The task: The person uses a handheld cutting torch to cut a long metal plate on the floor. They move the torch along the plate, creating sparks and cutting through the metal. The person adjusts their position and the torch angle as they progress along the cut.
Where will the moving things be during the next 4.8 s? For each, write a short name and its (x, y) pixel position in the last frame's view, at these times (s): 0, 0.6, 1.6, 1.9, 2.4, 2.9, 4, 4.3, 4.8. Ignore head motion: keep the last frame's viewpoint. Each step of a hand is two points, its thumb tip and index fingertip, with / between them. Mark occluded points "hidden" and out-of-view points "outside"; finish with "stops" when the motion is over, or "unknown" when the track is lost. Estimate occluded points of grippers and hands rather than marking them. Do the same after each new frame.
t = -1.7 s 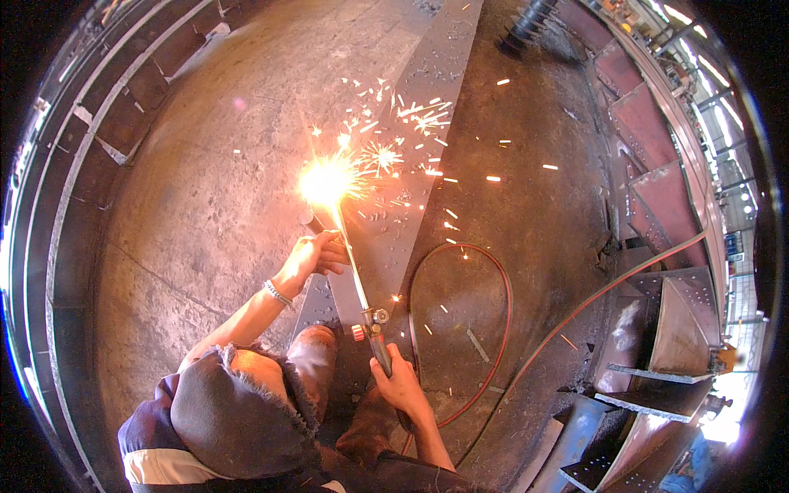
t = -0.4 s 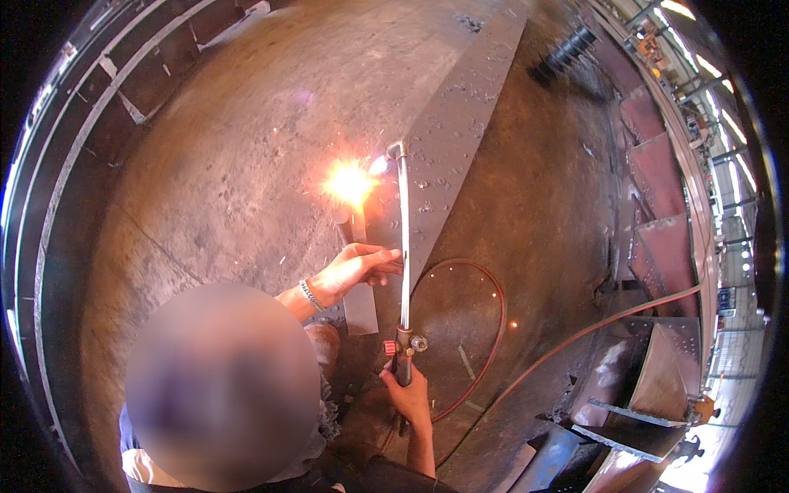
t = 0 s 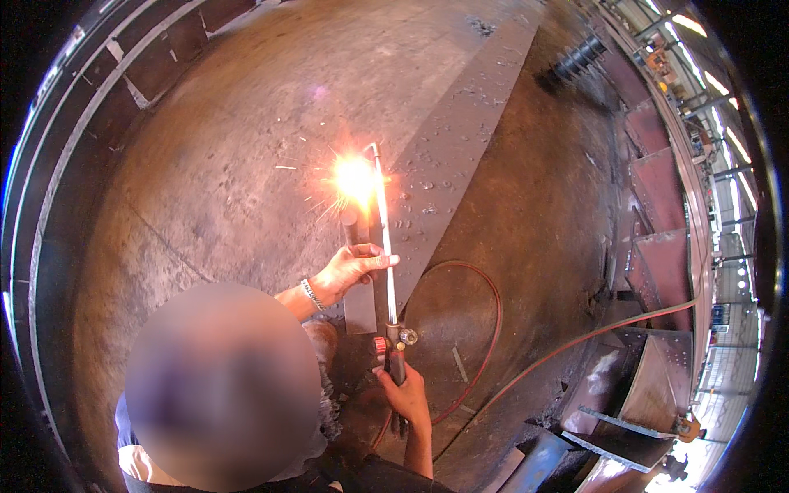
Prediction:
left hand: (392, 258)/(387, 263) (368, 233)/(371, 251) (367, 236)/(368, 252) (369, 237)/(368, 254) (368, 234)/(370, 251) stops
right hand: (381, 370)/(385, 362) (400, 359)/(409, 349) (399, 363)/(409, 350) (400, 365)/(410, 352) (405, 362)/(411, 348) (406, 363)/(412, 348) (398, 362)/(413, 348) stops

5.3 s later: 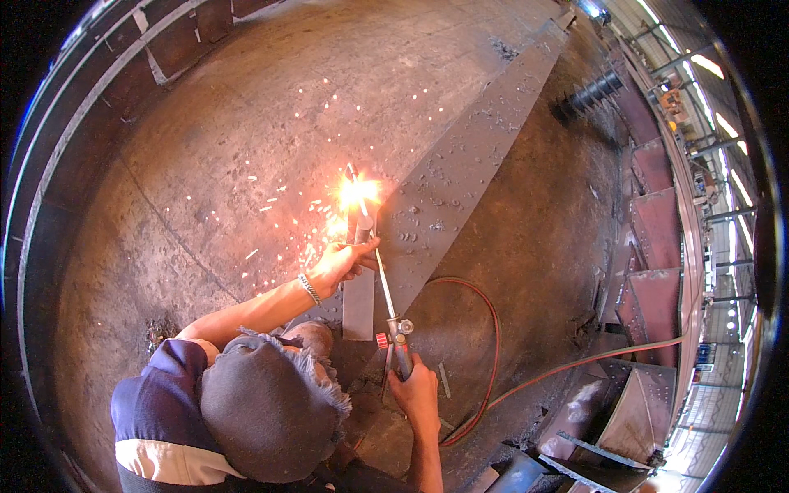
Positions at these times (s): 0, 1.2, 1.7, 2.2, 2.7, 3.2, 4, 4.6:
left hand: (377, 240)/(376, 257) (377, 239)/(375, 257) (377, 239)/(375, 255) (377, 238)/(375, 257) (378, 238)/(375, 258) (391, 280)/(395, 291) (381, 277)/(385, 294) (369, 275)/(376, 291)
right hand: (393, 372)/(407, 362) (392, 373)/(406, 362) (392, 373)/(407, 363) (392, 372)/(407, 362) (393, 371)/(406, 362) (391, 371)/(400, 362) (388, 371)/(397, 364) (375, 374)/(387, 369)

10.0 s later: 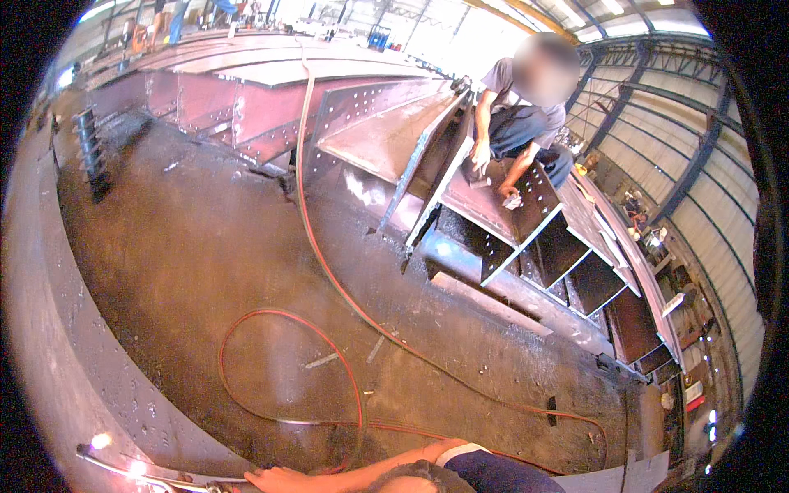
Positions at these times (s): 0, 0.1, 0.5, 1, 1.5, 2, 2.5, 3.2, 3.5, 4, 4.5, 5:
gas cutting torch: (185, 486) (184, 482) (176, 482) (178, 486) (189, 489) (198, 462) (201, 468) (216, 479) (222, 470) (206, 409) (214, 395) (244, 358)
left hand: (164, 463)/(170, 452) (168, 459)/(173, 450) (168, 451)/(174, 442) (169, 450)/(174, 441) (172, 461)/(177, 452) (185, 470)/(203, 468) (188, 470)/(212, 472) (192, 479)/(219, 483) (196, 471)/(217, 473) (171, 485)/outside (136, 477)/(141, 486) (114, 461)/(140, 487)
right hand: outside/(249, 475) outside/(254, 479) outside/(258, 483) outside/(260, 486) outside/(259, 486) (272, 490)/(269, 480) (285, 491)/(279, 483) outside/(282, 478) (288, 489)/(274, 470) (276, 460)/(264, 442) (280, 453)/(276, 439) (300, 436)/(296, 433)

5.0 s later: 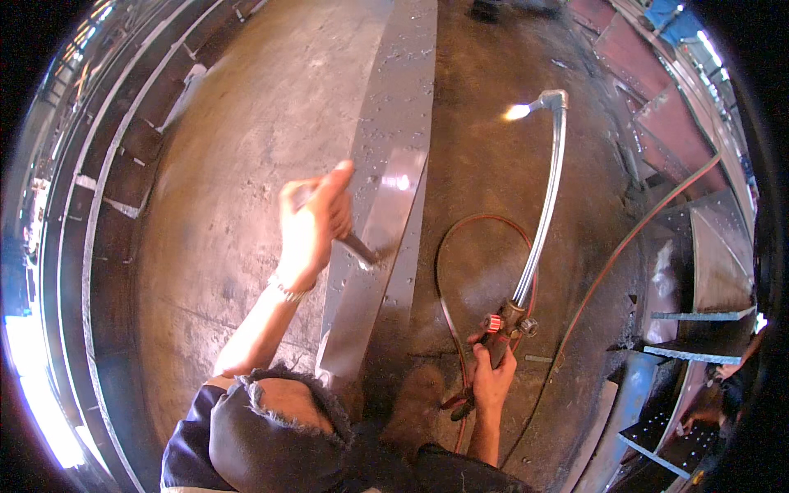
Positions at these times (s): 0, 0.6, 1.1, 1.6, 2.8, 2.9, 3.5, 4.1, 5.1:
gas cutting torch: (533, 261) (530, 254) (508, 255) (498, 262) (443, 199) (440, 202) (403, 239) stops
flat steel bar with rod handle: (374, 261) (355, 235) (359, 215) (376, 232) (338, 231) (341, 229) (347, 236) stops
left hand: (339, 167)/(330, 212) (346, 151)/(334, 196) (397, 155)/(398, 166) (362, 183)/(356, 202) (358, 207)/(351, 231) (358, 209)/(350, 227) (380, 238)/(390, 244) (361, 223)/(385, 233) (362, 224)/(384, 236)
right hand: (478, 347)/(477, 341) (477, 342)/(476, 334) (472, 341)/(471, 335) (471, 352)/(470, 348) (451, 306)/(450, 303) (451, 304)/(450, 301) (466, 302)/(468, 297) (460, 307)/(458, 302) (454, 310)/(462, 300)

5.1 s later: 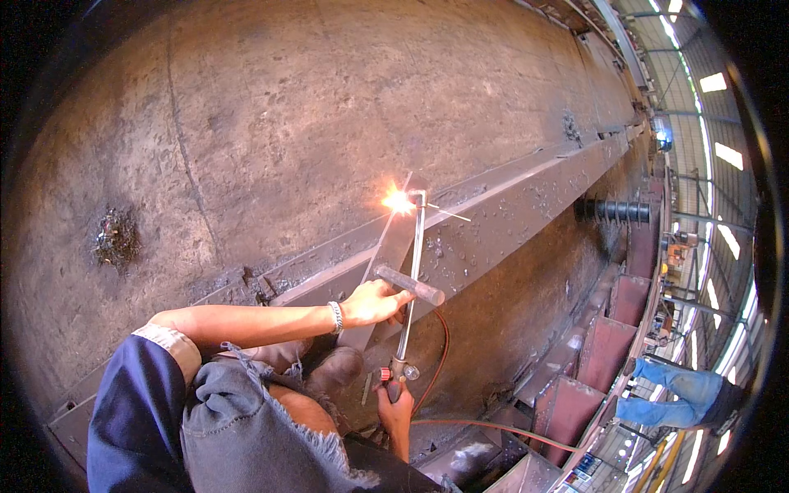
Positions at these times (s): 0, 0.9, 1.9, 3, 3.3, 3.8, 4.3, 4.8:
left hand: (414, 293)/(404, 304) (414, 293)/(406, 300) (413, 293)/(406, 300) (415, 293)/(408, 299) (414, 293)/(409, 299) (415, 292)/(411, 298) (412, 292)/(411, 298) (415, 292)/(416, 294)

